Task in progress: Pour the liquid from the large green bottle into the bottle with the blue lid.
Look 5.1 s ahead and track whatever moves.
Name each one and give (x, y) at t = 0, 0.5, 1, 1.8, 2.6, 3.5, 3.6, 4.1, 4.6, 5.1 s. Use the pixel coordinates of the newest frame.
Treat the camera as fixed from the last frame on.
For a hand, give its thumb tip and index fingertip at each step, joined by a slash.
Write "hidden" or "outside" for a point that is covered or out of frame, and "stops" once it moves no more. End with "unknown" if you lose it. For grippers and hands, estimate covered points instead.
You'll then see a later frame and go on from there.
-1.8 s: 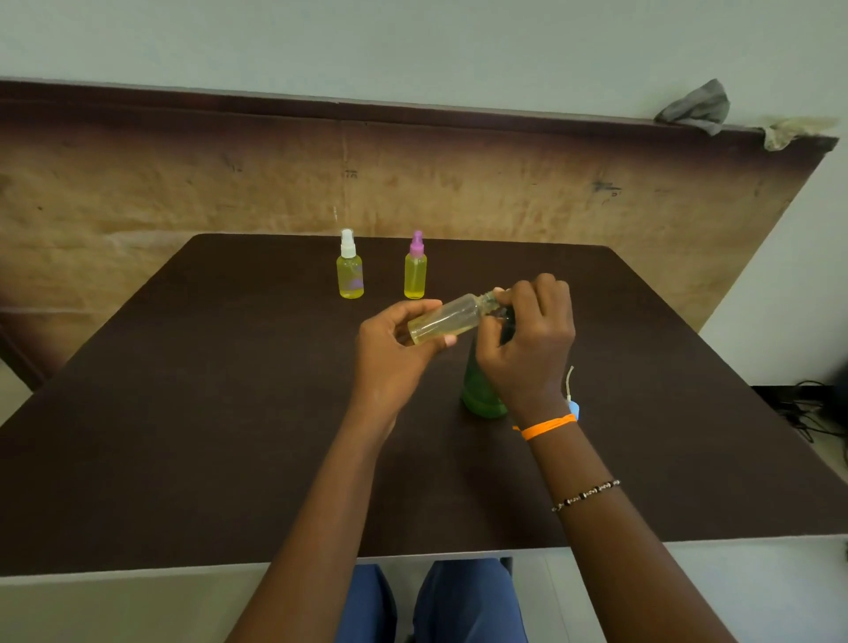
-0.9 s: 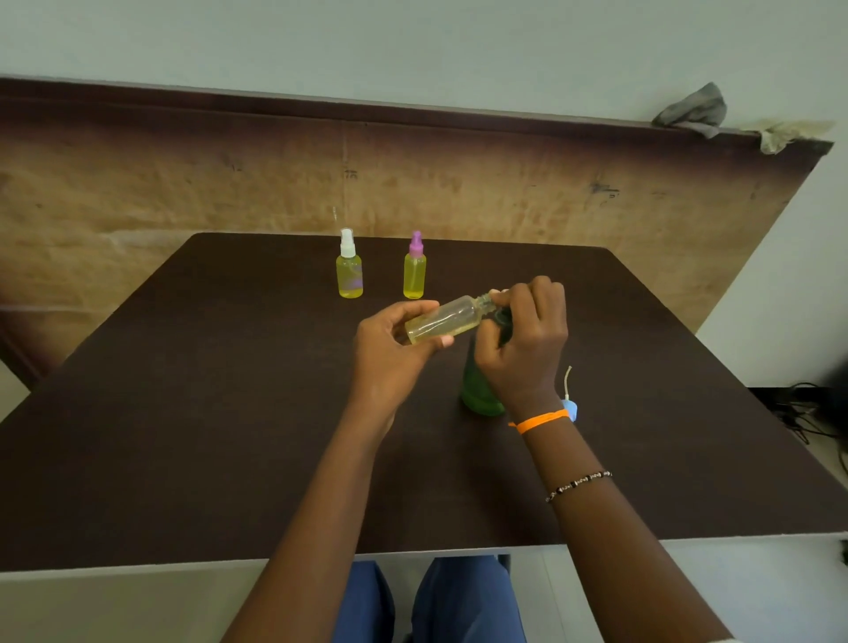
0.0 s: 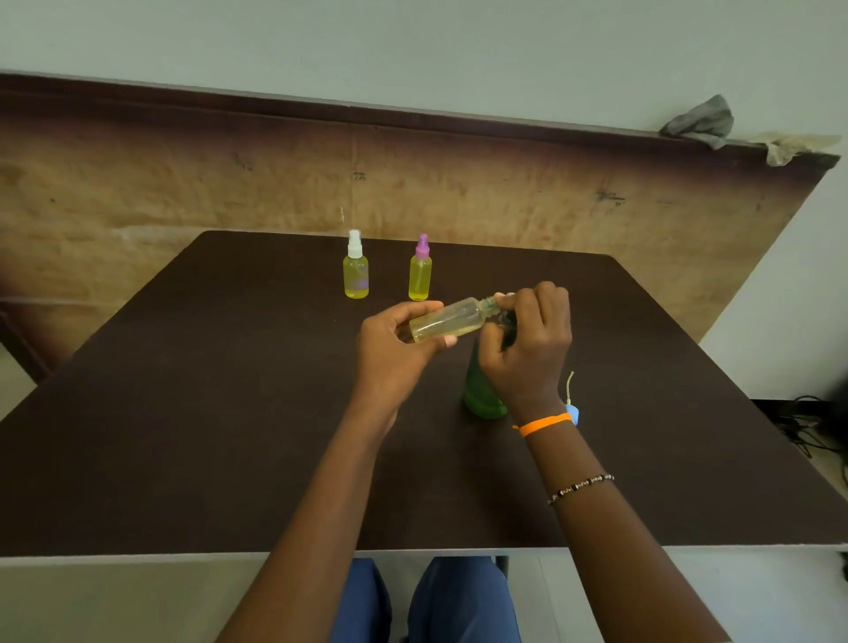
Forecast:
right hand: (503, 317)/(501, 311) (499, 312)/(500, 311) (501, 320)/(498, 302) (505, 319)/(500, 302) (504, 299)/(505, 300) (510, 289)/(510, 299) (511, 300)/(510, 304) (513, 305)/(510, 309) (510, 311)/(509, 308) (507, 312)/(505, 309)

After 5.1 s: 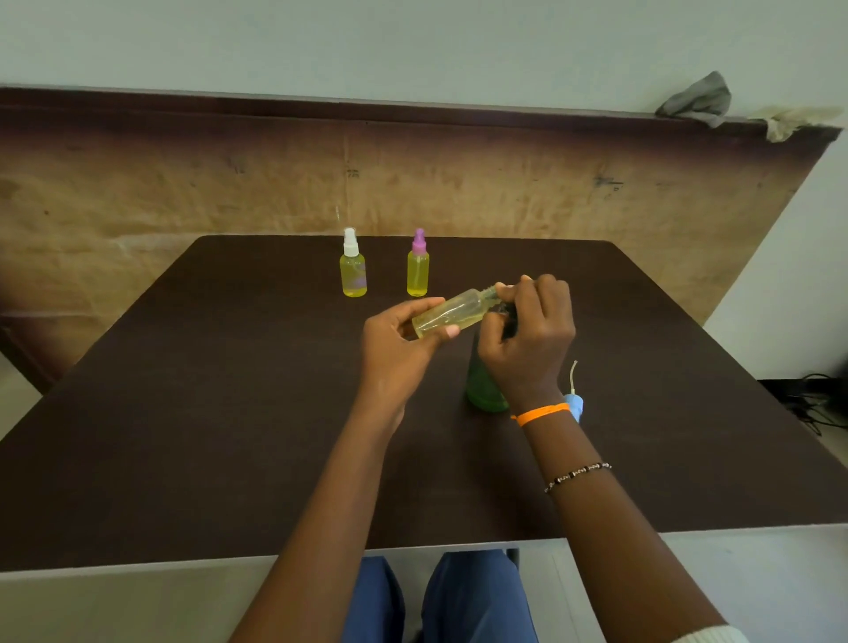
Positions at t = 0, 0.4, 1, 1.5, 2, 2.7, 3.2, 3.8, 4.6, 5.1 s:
right hand: (506, 303)/(503, 301) (521, 296)/(508, 304) (510, 301)/(505, 300) (508, 299)/(502, 299) (510, 296)/(504, 296) (517, 289)/(506, 298) (520, 284)/(508, 296) (519, 292)/(506, 302) (506, 293)/(503, 294) (511, 302)/(502, 297)

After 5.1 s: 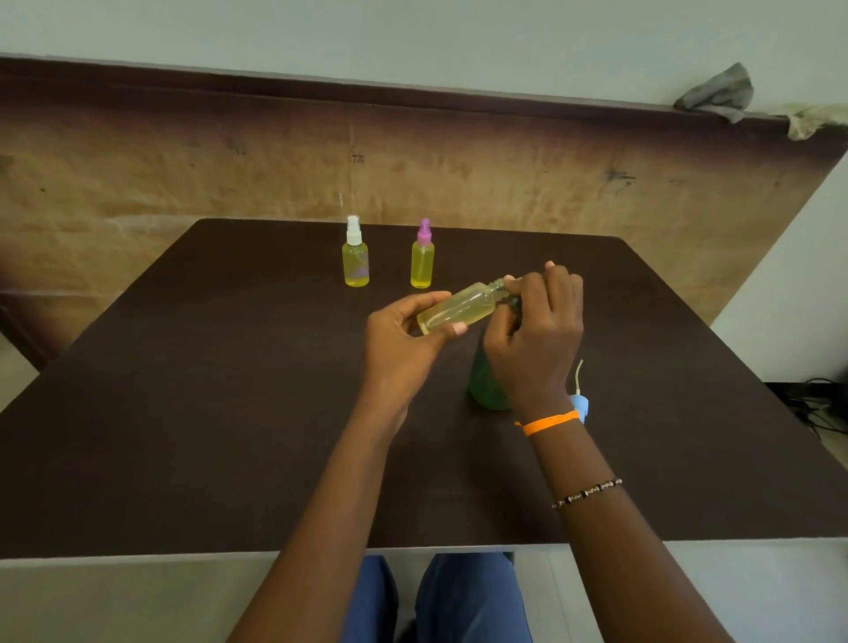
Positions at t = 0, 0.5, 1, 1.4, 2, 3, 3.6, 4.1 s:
right hand: (520, 299)/(511, 293) (523, 300)/(511, 296) (519, 300)/(512, 297) (527, 292)/(515, 283) (540, 291)/(517, 286) (544, 288)/(520, 298) stops

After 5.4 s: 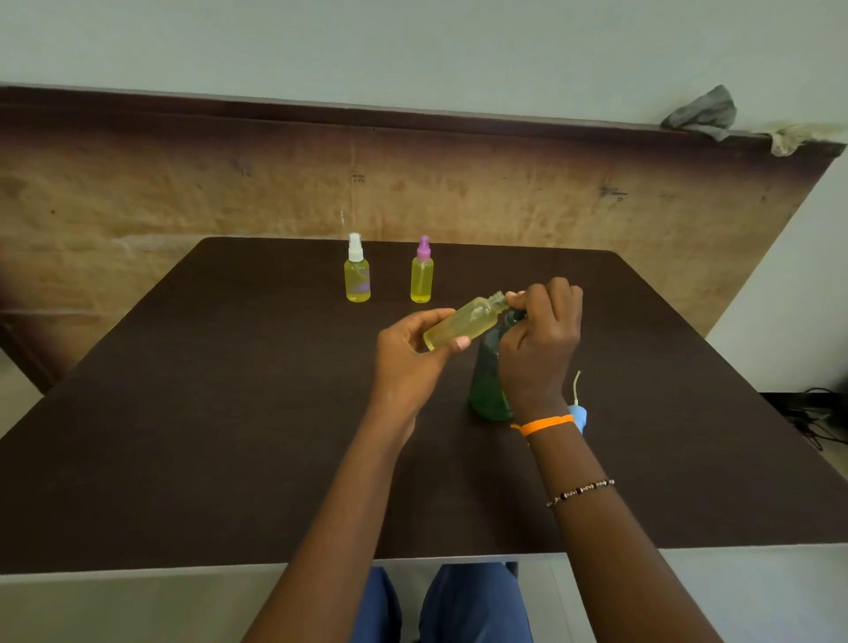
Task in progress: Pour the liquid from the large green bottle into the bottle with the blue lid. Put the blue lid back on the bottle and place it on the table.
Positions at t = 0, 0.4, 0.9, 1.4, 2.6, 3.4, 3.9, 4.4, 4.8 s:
small clear bottle: (464, 323) (466, 322) (465, 323) (465, 323) (469, 325) (473, 341) (463, 343) (464, 351) (469, 353)
large green pump bottle: (489, 378) (491, 376) (491, 378) (491, 379) (495, 375) (496, 378) (505, 371) stops
left hand: (470, 336)/(462, 308) (472, 335)/(463, 306) (472, 334)/(464, 306) (471, 335)/(464, 306) (470, 338)/(470, 312) (475, 359)/(471, 334) (469, 360)/(462, 336) (471, 365)/(461, 341) (474, 369)/(466, 343)
right hand: (538, 305)/(514, 310) (535, 307)/(517, 312) (515, 312)/(513, 314) (523, 305)/(515, 313) (529, 302)/(518, 302) (535, 309)/(515, 289) (569, 354)/(554, 320) (557, 423)/(561, 409) (556, 420)/(568, 402)

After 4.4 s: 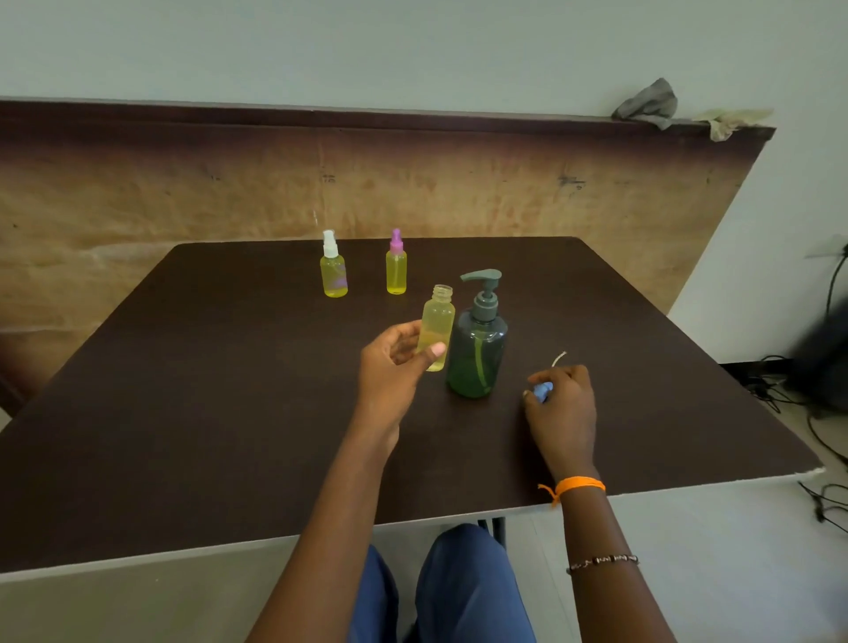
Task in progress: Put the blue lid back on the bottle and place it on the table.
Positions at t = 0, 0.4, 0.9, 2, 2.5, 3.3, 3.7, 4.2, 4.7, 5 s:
small clear bottle: (436, 329) (441, 331) (430, 333) (415, 313) (403, 304) (406, 302) (405, 300) (405, 295) (401, 293) (409, 302)
blue spray lid: (543, 391) (542, 386) (586, 308) (436, 252) (422, 246) (418, 237) (419, 236) (420, 231) (407, 214) (419, 221)
left hand: (443, 342)/(433, 319) (447, 345)/(438, 321) (435, 344)/(427, 321) (418, 321)/(417, 298) (403, 308)/(407, 288) (405, 307)/(411, 287) (401, 305)/(408, 286) (400, 300)/(407, 278) (383, 277)/(440, 284) (409, 278)/(469, 293)
right hand: (528, 393)/(531, 380) (527, 390)/(537, 373) (579, 301)/(581, 286) (432, 260)/(425, 248) (410, 248)/(421, 253) (423, 266)/(393, 240) (421, 251)/(396, 227) (427, 263)/(397, 240) (392, 225)/(383, 228) (417, 221)/(388, 229)

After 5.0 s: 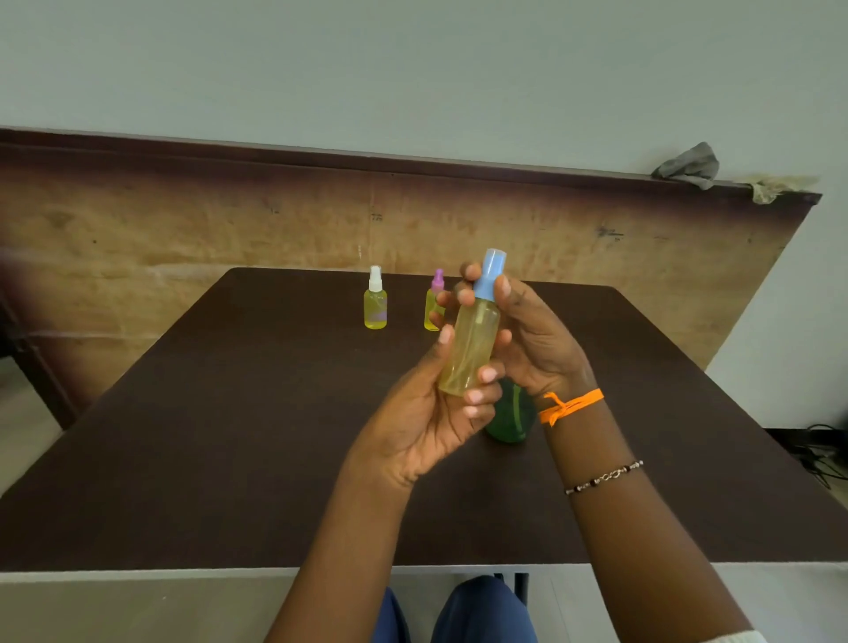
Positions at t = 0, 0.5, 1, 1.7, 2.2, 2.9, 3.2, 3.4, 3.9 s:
small clear bottle: (470, 346) (463, 350) (448, 350) (335, 310) (313, 307) stops
blue spray lid: (489, 274) (472, 283) (464, 294) (349, 278) (313, 277) stops
large green pump bottle: (511, 411) (511, 411) (511, 411) (511, 411) (511, 411) (511, 411) (511, 411) (508, 383) (447, 279)
left hand: (471, 324)/(524, 340) (473, 345)/(489, 337) (461, 346)/(470, 327) (319, 317)/(303, 294) (286, 323)/(280, 305) (363, 347)/(366, 330) (451, 388)/(456, 371) (464, 388)/(469, 373) (416, 342)/(420, 329)
right hand: (483, 273)/(453, 276) (462, 277)/(448, 288) (453, 287)/(437, 297) (334, 307)/(342, 291) (305, 305)/(319, 292) (389, 341)/(386, 320) (519, 404)/(543, 385) (498, 418)/(549, 370) (451, 352)/(489, 318)

